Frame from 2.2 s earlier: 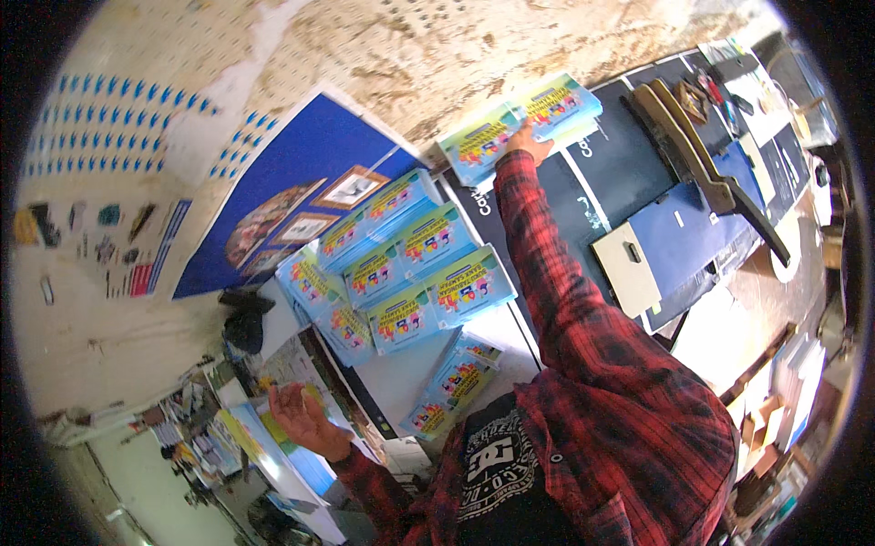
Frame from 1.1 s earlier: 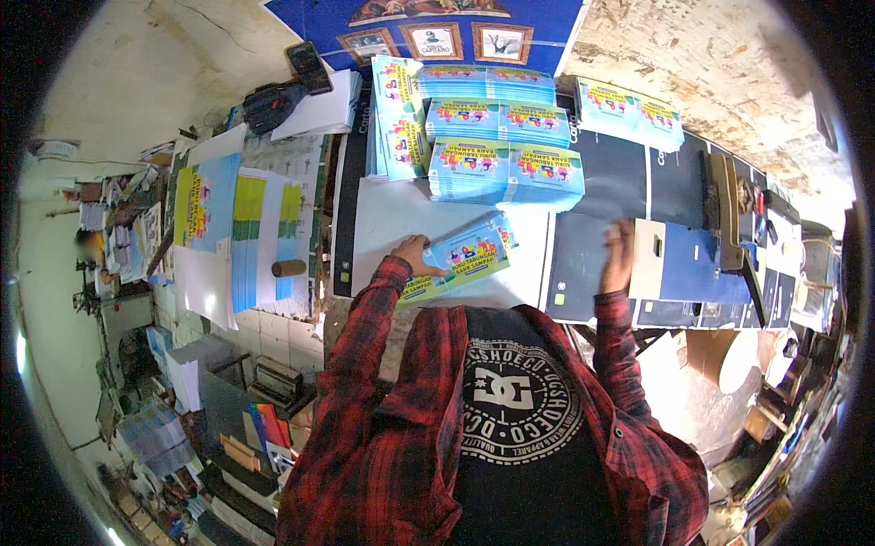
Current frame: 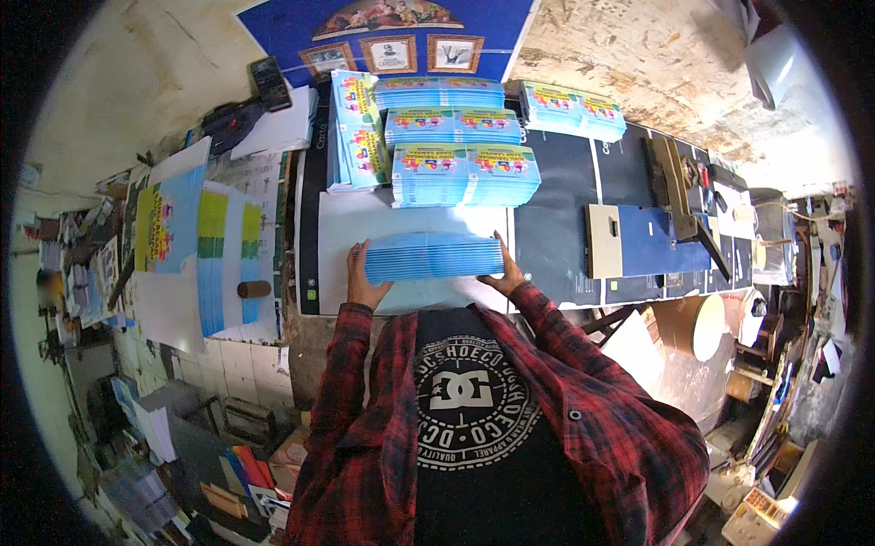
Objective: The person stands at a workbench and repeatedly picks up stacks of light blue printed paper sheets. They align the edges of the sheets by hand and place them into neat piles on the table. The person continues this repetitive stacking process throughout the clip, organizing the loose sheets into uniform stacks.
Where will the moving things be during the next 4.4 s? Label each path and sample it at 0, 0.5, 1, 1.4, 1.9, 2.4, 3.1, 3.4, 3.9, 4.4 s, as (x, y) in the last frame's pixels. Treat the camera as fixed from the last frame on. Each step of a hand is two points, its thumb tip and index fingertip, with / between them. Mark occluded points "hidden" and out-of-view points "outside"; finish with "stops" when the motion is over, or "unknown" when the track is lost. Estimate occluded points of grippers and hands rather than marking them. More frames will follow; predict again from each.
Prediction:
stack of light blue printed sheets: (433, 257) (429, 259) (430, 250) (428, 247) (430, 245) (430, 241) (428, 233) (432, 222) (487, 228) (598, 138)
thin bundle of light blue printed sheets: hidden hidden hidden hidden hidden hidden hidden (429, 268) (384, 289) (462, 232)
left hand: (394, 279)/(372, 243) (403, 270)/(413, 241) (403, 266)/(413, 236) (403, 262)/(414, 237) (406, 259)/(414, 225) (407, 261)/(414, 221) (410, 264)/(417, 223) (406, 271)/(408, 253) (358, 308)/(347, 296) (546, 131)/(515, 95)
right hand: (479, 277)/(500, 230) (463, 262)/(470, 239) (449, 236)/(444, 213) (449, 244)/(443, 230) (451, 241)/(438, 230) (450, 237)/(444, 227) (448, 246)/(439, 213) (430, 228)/(431, 213) (490, 240)/(489, 222) (611, 138)/(605, 130)

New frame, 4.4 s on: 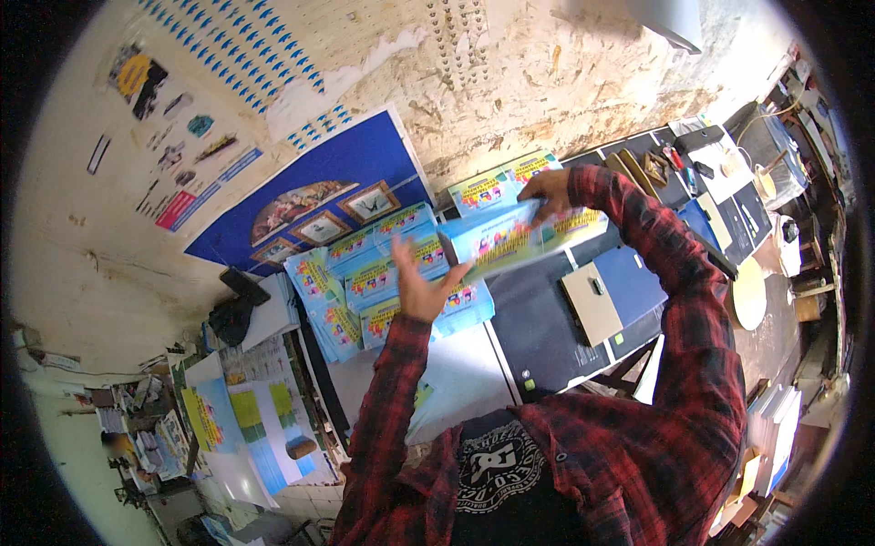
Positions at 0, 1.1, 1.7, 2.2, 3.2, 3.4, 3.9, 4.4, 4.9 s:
stack of light blue printed sheets: (525, 235) (509, 185) (495, 191) stops
thin bundle of light blue printed sheets: (417, 403) (417, 403) (417, 403) (393, 419) (381, 412) (371, 414) (332, 440) (385, 416) hidden
stack of light blue printed sheets: (427, 310) (427, 310) (427, 310) (427, 310) (427, 310) (426, 310) (443, 288) (465, 310) (411, 403)
left hand: (461, 272)/(422, 247) (462, 198)/(449, 203) (348, 453)/(344, 445) (380, 403)/(356, 393) (386, 409)/(380, 402) (377, 425)/(365, 415) (341, 436)/(334, 429) (383, 419)/(385, 411) (418, 402)/(400, 384)
right hand: (537, 230)/(531, 219) (571, 183)/(569, 191) (548, 227)/(541, 231) (435, 400)/(437, 403) (447, 303)/(457, 307) (444, 293)/(460, 296) (446, 269)/(454, 272) (494, 309)/(499, 284) (417, 382)/(402, 363)

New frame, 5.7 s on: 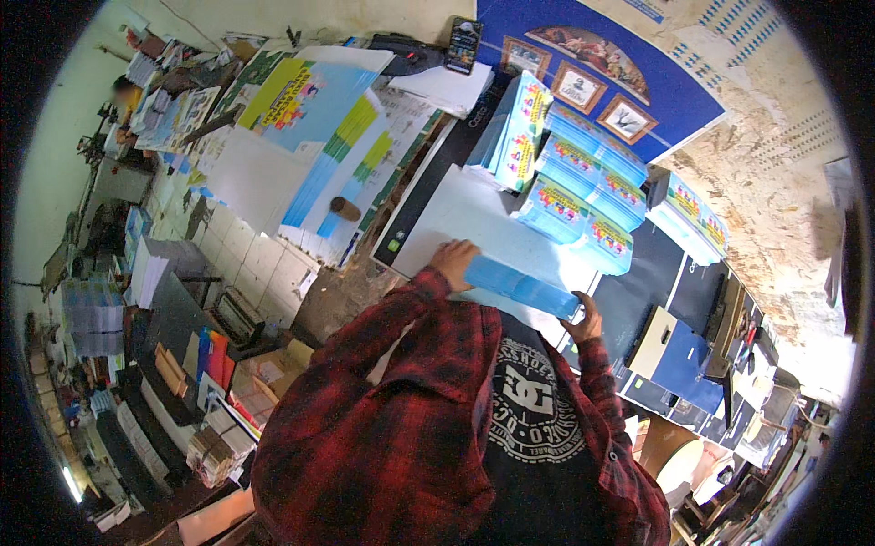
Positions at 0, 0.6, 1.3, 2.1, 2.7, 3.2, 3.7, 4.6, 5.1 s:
stack of light blue printed sheets: (521, 285) (521, 268) (501, 284) (505, 276) stops
left hand: (476, 283)/(479, 250) (464, 257)/(473, 216) (482, 282)/(502, 265) (484, 280)/(499, 261) (483, 279)/(498, 261) (483, 281)/(498, 263) stops
right hand: (559, 317)/(574, 289) (551, 309)/(580, 294) (521, 290)/(532, 286) (523, 286)/(523, 274) (528, 281)/(524, 268) (522, 289)/(520, 268) stops

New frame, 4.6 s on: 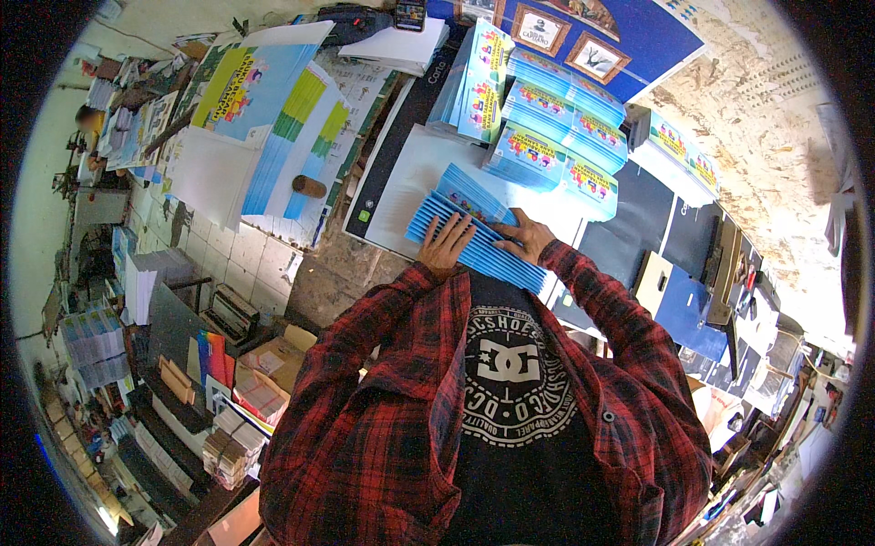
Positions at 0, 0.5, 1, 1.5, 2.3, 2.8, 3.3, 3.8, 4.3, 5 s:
right hand: (499, 246)/(495, 227) (502, 245)/(495, 226) (494, 236)/(498, 214) (508, 226)/(502, 217) (512, 233)/(503, 219) (511, 233)/(500, 206) (510, 232)/(500, 214) (510, 236)/(502, 221) (507, 241)/(501, 225) (504, 244)/(502, 227)

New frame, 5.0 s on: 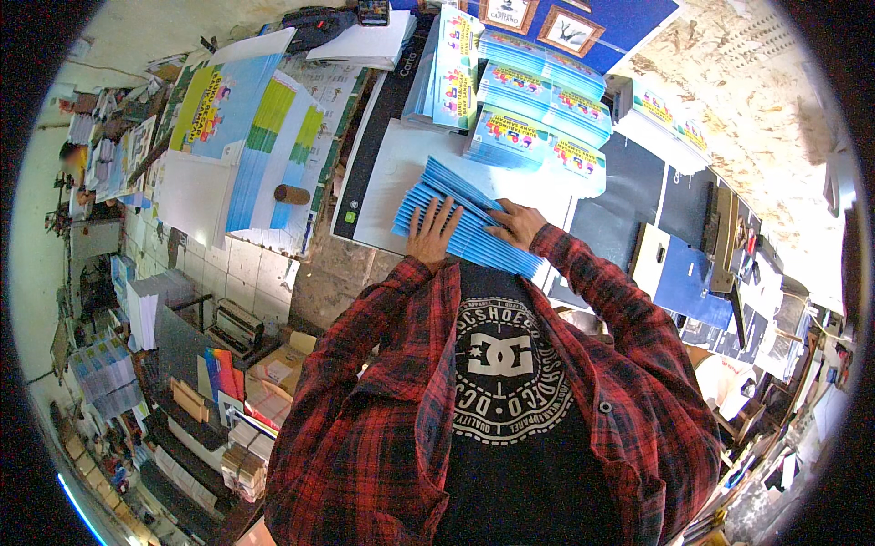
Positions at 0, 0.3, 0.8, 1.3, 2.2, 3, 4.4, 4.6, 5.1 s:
stack of light blue printed sheets: (470, 220) (471, 219) (470, 222) (474, 236) (453, 235) (447, 237) (472, 227) stops
stack of light blue printed sheets: hidden hidden hidden (504, 207) (702, 154) (658, 128) (676, 125) stops
left hand: (446, 230)/(461, 207) (448, 231)/(461, 207) (447, 230)/(460, 206) (447, 231)/(456, 207) (427, 240)/(433, 215) (422, 233)/(424, 221) (437, 244)/(440, 213) stops
right hand: (493, 231)/(490, 213) (491, 234)/(490, 212) (492, 229)/(484, 195) (503, 214)/(498, 198) (708, 166)/(704, 173) (654, 121)/(652, 130) (492, 230)/(482, 214) stops

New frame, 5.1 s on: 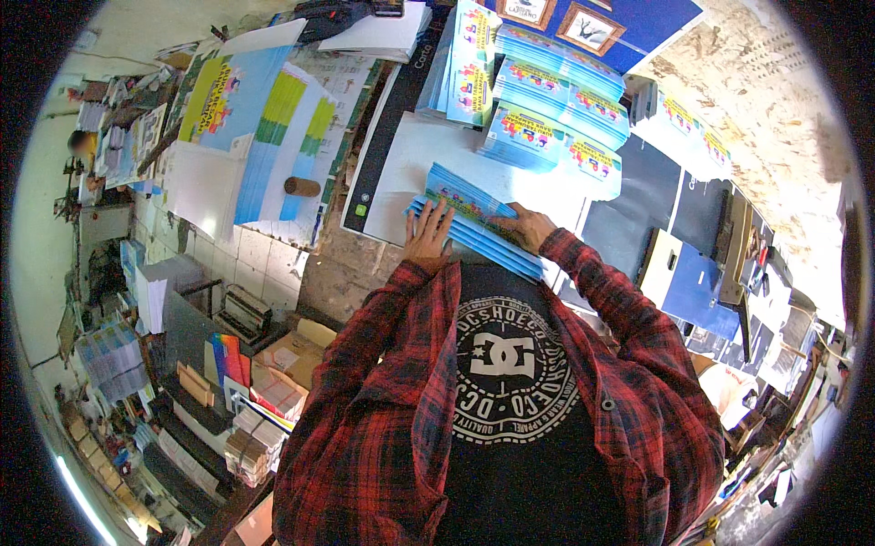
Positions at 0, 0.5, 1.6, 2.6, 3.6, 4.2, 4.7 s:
stack of light blue printed sheets: (480, 224) (480, 225) (458, 219) (495, 211) (486, 203) (478, 213) (648, 149)
left hand: (448, 242)/(451, 209) (449, 243)/(453, 206) (447, 234)/(440, 227) (479, 228)/(479, 211) (433, 213)/(417, 176) (416, 213)/(415, 184) (383, 193)/(360, 172)
right hand: (502, 233)/(492, 218) (497, 246)/(491, 222) (595, 165)/(593, 153) (553, 239)/(594, 199) (526, 241)/(548, 191) (488, 229)/(490, 198) (647, 191)/(652, 182)

